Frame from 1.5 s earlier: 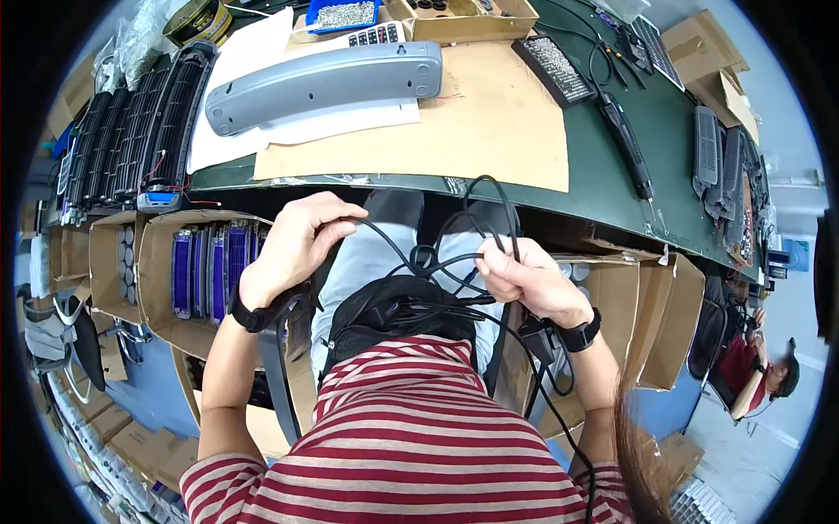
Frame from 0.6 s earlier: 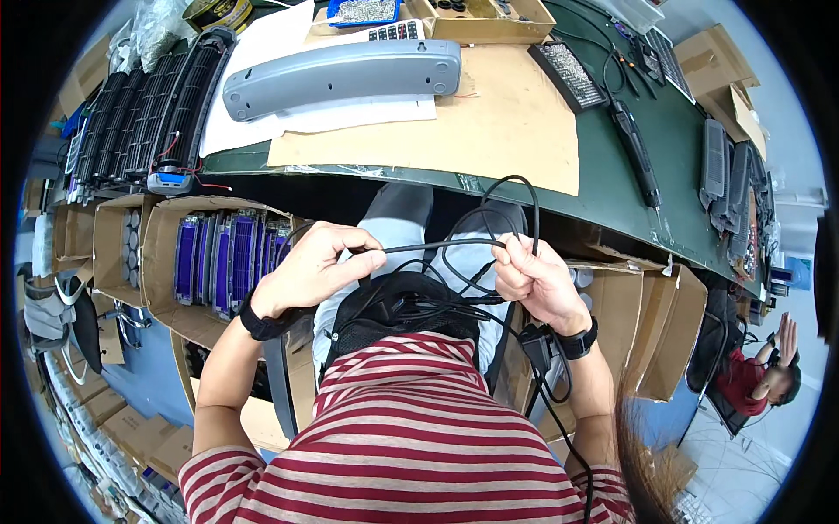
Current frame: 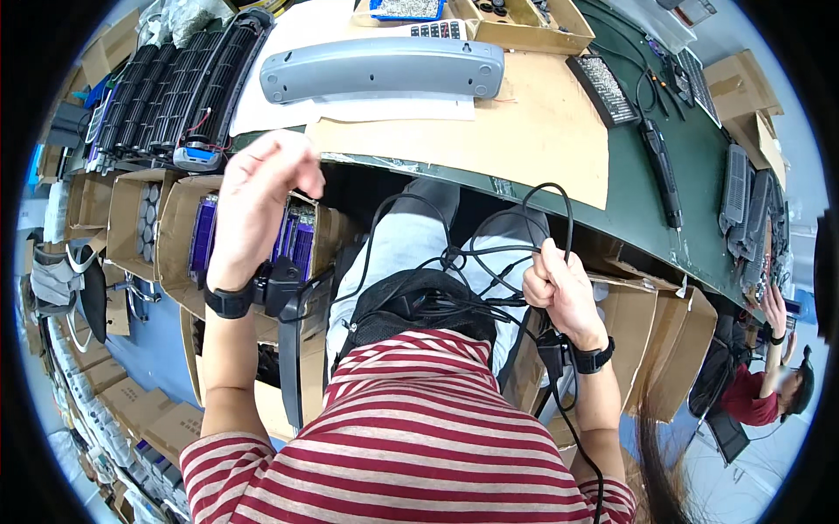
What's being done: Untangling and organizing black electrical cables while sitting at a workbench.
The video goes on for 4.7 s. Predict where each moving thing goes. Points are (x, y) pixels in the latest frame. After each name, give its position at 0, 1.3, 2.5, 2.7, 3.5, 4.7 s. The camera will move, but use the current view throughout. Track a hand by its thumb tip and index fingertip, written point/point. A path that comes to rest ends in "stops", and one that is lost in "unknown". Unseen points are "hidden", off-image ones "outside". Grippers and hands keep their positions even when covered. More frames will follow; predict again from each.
black cable with strap tie: (492, 246) (515, 173) (488, 254) (476, 238) (471, 220) (475, 223)
left hand: (293, 145)/(312, 159) (349, 204)/(352, 243) (483, 233)/(465, 264) (467, 185)/(458, 217) (442, 162)/(440, 183) (455, 178)/(450, 207)
right hand: (548, 240)/(557, 283) (579, 220)/(566, 260) (497, 254)/(489, 257) (519, 245)/(538, 227) (439, 299)/(445, 283) (479, 278)/(483, 268)

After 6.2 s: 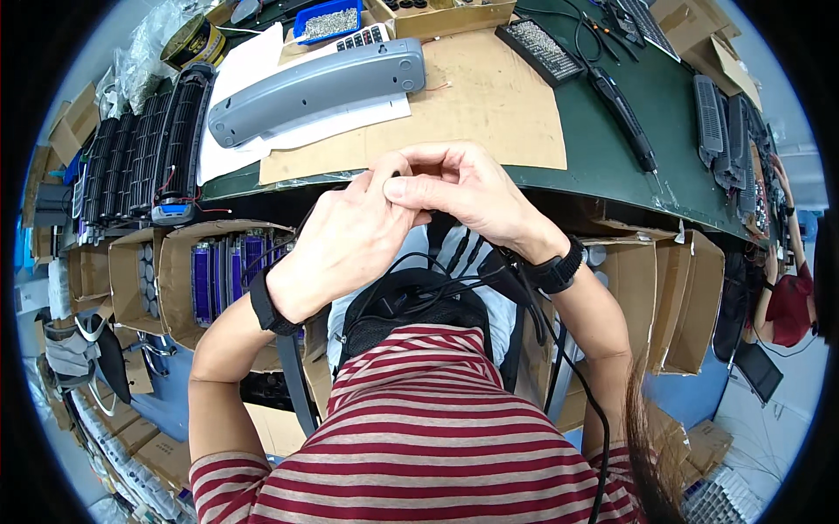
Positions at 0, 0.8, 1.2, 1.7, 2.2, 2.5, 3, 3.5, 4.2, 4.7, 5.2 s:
black cable with strap tie: (426, 212) (414, 206) (414, 199) (399, 195) (401, 209) (405, 201) (411, 203) (417, 211) (428, 217) (401, 200) (411, 203)
left hand: (416, 215)/(409, 194) (410, 226)/(364, 118) (398, 204)/(405, 194) (366, 174)/(418, 196) (380, 177)/(402, 188) (378, 212)/(388, 196) (384, 205)/(401, 183) (404, 225)/(401, 202) (413, 212)/(432, 236) (388, 176)/(395, 211) (410, 224)/(415, 193)
right hand: (391, 187)/(379, 180) (390, 212)/(383, 197) (426, 163)/(422, 158) (400, 145)/(398, 138) (423, 247)/(411, 247) (437, 158)/(422, 148) (410, 167)/(389, 179) (422, 171)/(414, 161) (409, 175)/(410, 171) (425, 225)/(420, 225) (452, 193)/(421, 171)

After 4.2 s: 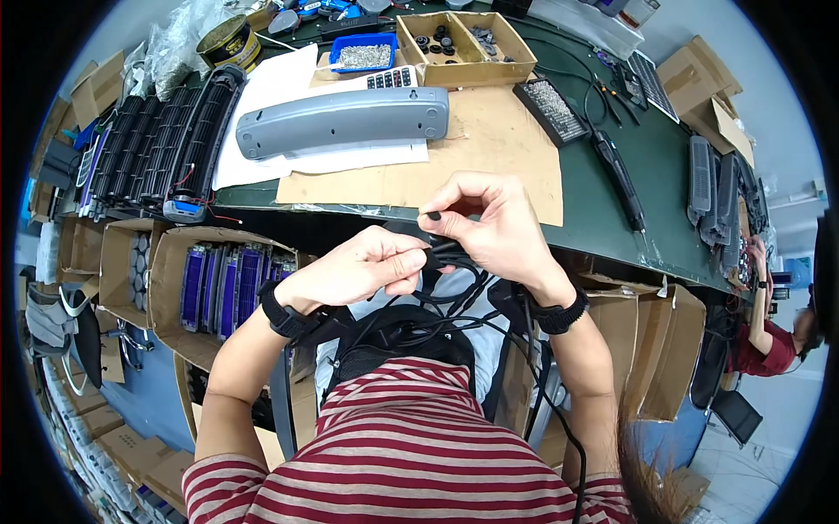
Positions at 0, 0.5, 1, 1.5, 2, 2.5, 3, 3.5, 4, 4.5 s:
black cable with strap tie: (437, 259) (415, 240) (423, 244) (426, 245) (305, 304) stops
left hand: (427, 253)/(440, 277) (410, 217)/(411, 250) (422, 263)/(431, 237) (405, 252)/(421, 221) (250, 295)/(250, 279) (390, 376)/(394, 319) (323, 366)/(320, 353) (263, 271)/(251, 233) unknown
right hand: (427, 219)/(429, 215) (435, 266)/(433, 266) (464, 241)/(438, 216) (468, 253)/(454, 215) (625, 316)/(625, 304) (466, 371)/(464, 327) (431, 358)/(422, 341) (617, 227)/(613, 217) (801, 284)/(808, 271) (776, 227)/(774, 240)

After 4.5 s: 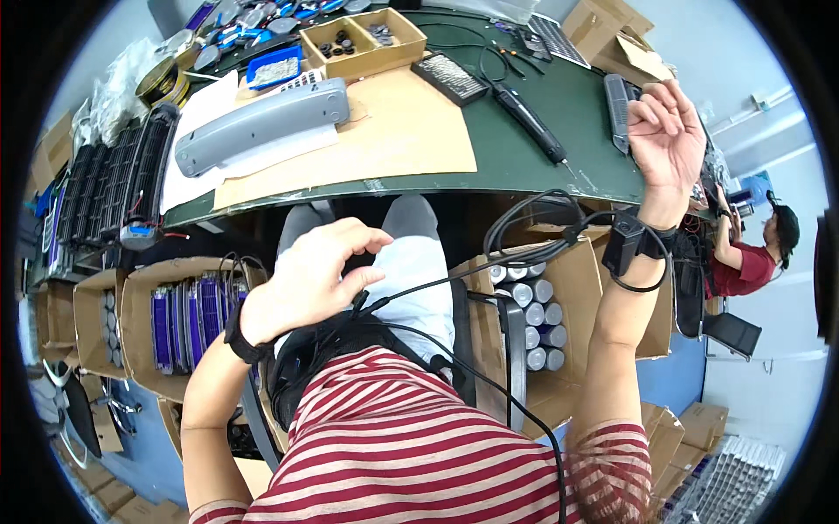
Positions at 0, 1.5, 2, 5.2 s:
black cable with strap tie: (239, 278) (417, 269) (406, 291) hidden
left hand: (376, 274)/(383, 242) (428, 269)/(428, 251) (404, 285)/(402, 274) unknown
right hand: (672, 85)/(674, 96) (441, 274)/(447, 280) (440, 288)/(440, 298) unknown

